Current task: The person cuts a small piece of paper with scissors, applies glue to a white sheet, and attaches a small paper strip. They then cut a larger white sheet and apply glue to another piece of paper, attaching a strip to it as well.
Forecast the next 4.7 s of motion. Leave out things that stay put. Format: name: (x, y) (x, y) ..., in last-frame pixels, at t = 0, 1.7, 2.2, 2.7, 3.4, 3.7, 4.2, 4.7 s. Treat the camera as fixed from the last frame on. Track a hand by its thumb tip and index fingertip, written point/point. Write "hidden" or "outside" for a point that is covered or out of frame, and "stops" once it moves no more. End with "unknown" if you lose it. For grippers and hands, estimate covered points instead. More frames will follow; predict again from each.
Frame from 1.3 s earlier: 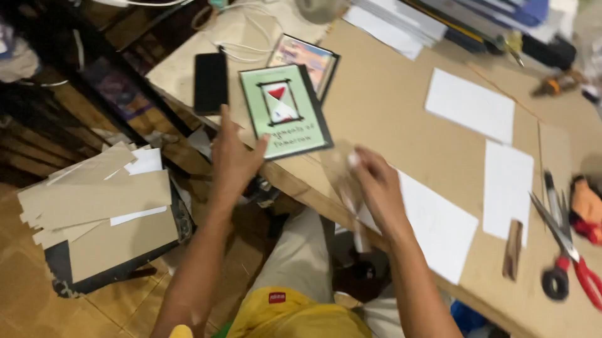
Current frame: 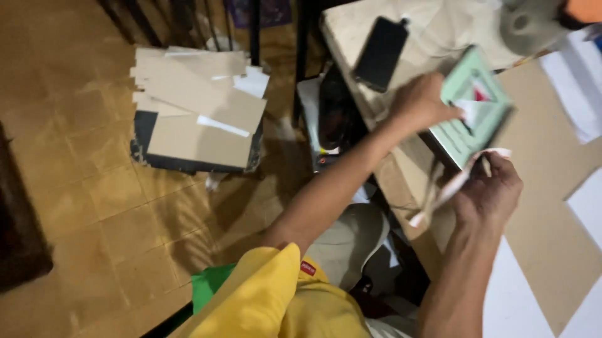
white ribbon strip with red edge: (451, 186) hidden hidden hidden (368, 218) (363, 217) (351, 214) (333, 210)
pile of cardboard sheets: (198, 103) (203, 114) (173, 117) (407, 240) stops
pair of dark brown shoes: (336, 108) (336, 108) (336, 108) (336, 108) (252, 113) (206, 106) (204, 92) (204, 92)
stained cream folded board: hidden hidden hidden hidden (348, 117) (348, 117) (343, 109) (261, 136)
left hand: (466, 117)/(441, 94) (223, 156)/(210, 157) (213, 140)/(214, 143) (295, 139)/(290, 132) (253, 131)/(249, 125) (215, 127)/(203, 124) (326, 105)/(316, 104) (247, 127)/(233, 156)

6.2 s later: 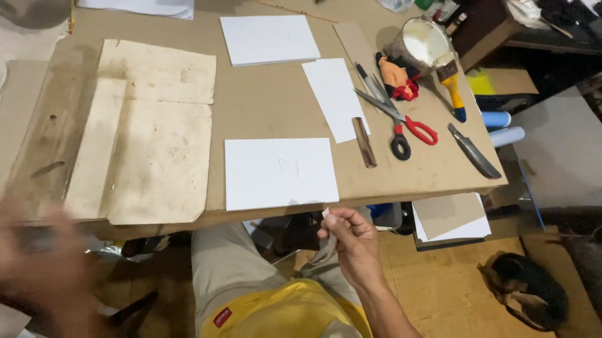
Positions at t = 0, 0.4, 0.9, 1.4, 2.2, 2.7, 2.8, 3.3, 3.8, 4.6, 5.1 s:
white ribbon strip with red edge: (328, 230) (326, 233) (318, 234) (309, 235) hidden hidden hidden hidden hidden (314, 210) (309, 212)
red and black scissors: (400, 120) (400, 120) (409, 127) (427, 207) (352, 241) (350, 239) (350, 239) (351, 237) (353, 234) (355, 230) (366, 230)
right hand: (330, 219)/(331, 214) (345, 229)/(341, 222) (415, 159)/(423, 138) (414, 231)/(418, 226) (351, 273)/(349, 266) (347, 269)/(351, 266) (347, 269)/(350, 266) (350, 266)/(351, 266) (352, 260)/(354, 263) (351, 256)/(355, 262) (371, 259)/(360, 256)

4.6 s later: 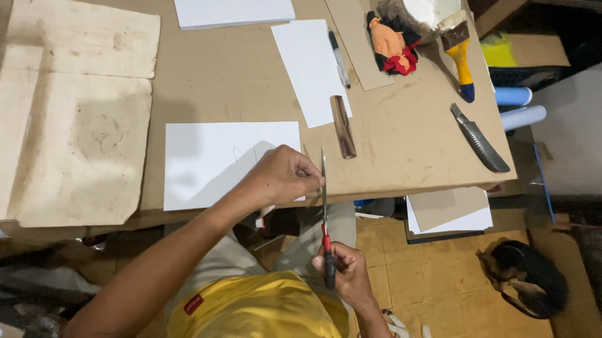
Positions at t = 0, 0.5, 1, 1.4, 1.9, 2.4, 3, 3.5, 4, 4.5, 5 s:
white ribbon strip with red edge: (266, 212) (257, 216) (263, 215) (263, 214) (263, 215) (263, 214) (267, 212) (272, 203) (267, 140) (263, 82) (263, 82)
stained cream folded board: (64, 115) (64, 115) (64, 115) (64, 115) (64, 115) (64, 115) (64, 115) (64, 115) (64, 115) (64, 115) (17, 112)
red and black scissors: (325, 228) (336, 229) (321, 231) (321, 231) (322, 230) (323, 229) (325, 230) (333, 228) (422, 150) (419, 123) (413, 110)
white paper block marked 2: (232, 164) (232, 164) (232, 164) (232, 164) (232, 164) (232, 164) (232, 164) (232, 164) (232, 164) (238, 162) (245, 171)
right hand: (314, 262)/(319, 268) (333, 268)/(325, 261) (316, 267)/(312, 263) (314, 267)/(313, 265) (316, 265)/(315, 264) (314, 263)/(316, 266) (318, 265)/(316, 267) (323, 263)/(324, 265) (424, 182)/(445, 178) (441, 152)/(446, 151) (465, 72)/(462, 75)

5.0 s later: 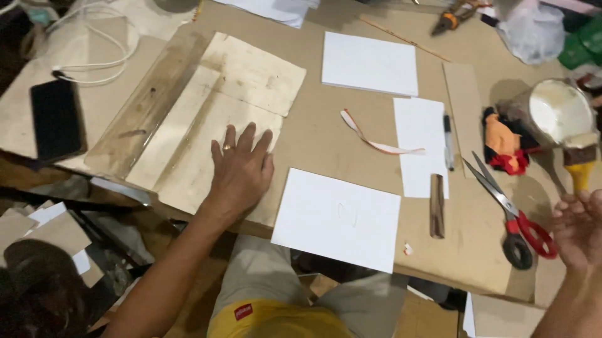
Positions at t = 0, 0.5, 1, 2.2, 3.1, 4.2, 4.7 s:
stained cream folded board: (193, 122) (202, 131) (203, 116) stops
yellow and blue glue brush: (580, 171) outside outside outside outside outside outside
white paper block marked 2: (339, 220) (339, 220) (339, 220) (334, 222) (357, 233) (356, 239) (354, 241)
left hand: (272, 160)/(270, 134) (271, 169)/(272, 141) (268, 165)/(267, 135) (336, 287)/(363, 219) (297, 256)/(318, 249) (286, 252)/(315, 254) (286, 258)/(313, 253)
right hand: (581, 194)/(575, 195) outside/(596, 151) outside outside outside (415, 329)/(427, 322) (470, 331)/(485, 326)

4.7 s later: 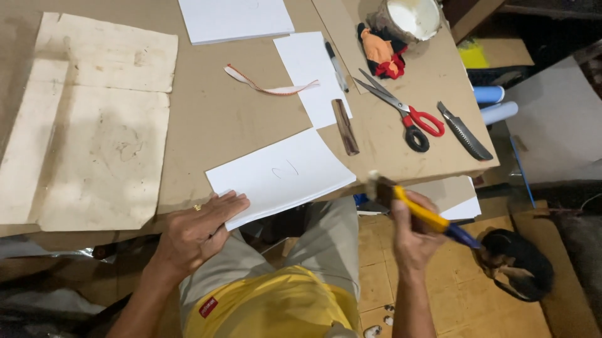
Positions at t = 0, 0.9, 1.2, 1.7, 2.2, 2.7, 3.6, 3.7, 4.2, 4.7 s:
yellow and blue glue brush: (417, 210) (241, 297) (237, 293) (305, 275) (430, 205) (444, 193) outside outside (302, 275) (296, 317)
white paper block marked 2: (280, 178) (278, 174) (281, 172) (280, 176) (280, 175) (279, 176) (296, 176) (297, 176) (292, 171) (298, 171)
left hand: (220, 221)/(243, 203) (239, 219)/(247, 204) (229, 218)/(247, 204) (222, 218)/(244, 202) (223, 215)/(239, 199) (232, 218)/(231, 195) (265, 214)/(270, 208) (268, 213)/(269, 208) (250, 205)/(261, 198) (265, 207)/(272, 201)
right hand: (396, 207)/(404, 198) (258, 283)/(258, 274) (256, 301)/(256, 271) (291, 264)/(293, 251) (418, 206)/(420, 192) (437, 194)/(435, 184) outside/(248, 321) outside/(277, 317) (306, 264)/(314, 284) (286, 275)/(297, 270)

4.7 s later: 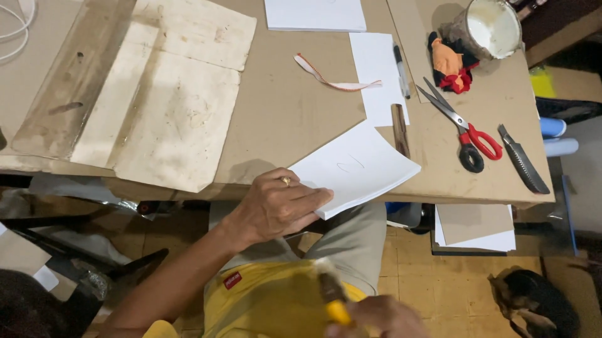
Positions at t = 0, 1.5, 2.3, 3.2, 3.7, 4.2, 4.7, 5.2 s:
yellow and blue glue brush: (339, 310) (516, 83) stops
white paper block marked 2: (354, 171) (318, 159) stops
tiny ribbon piece: hidden hidden (398, 203) (385, 213) (391, 207) (371, 192) stops
left hand: (318, 199)/(328, 195) (318, 208)/(342, 191) (402, 207)/(404, 207) (378, 211)/(381, 212) (358, 200)/(365, 195) (329, 154)/(325, 132) stops
right hand: (324, 268)/(335, 266) (393, 179)/(391, 164) (407, 214)/(416, 198) (395, 214)/(399, 194) (388, 212)/(408, 197) (372, 195)/(390, 188) (372, 194)/(385, 192) (371, 196)/(385, 192)

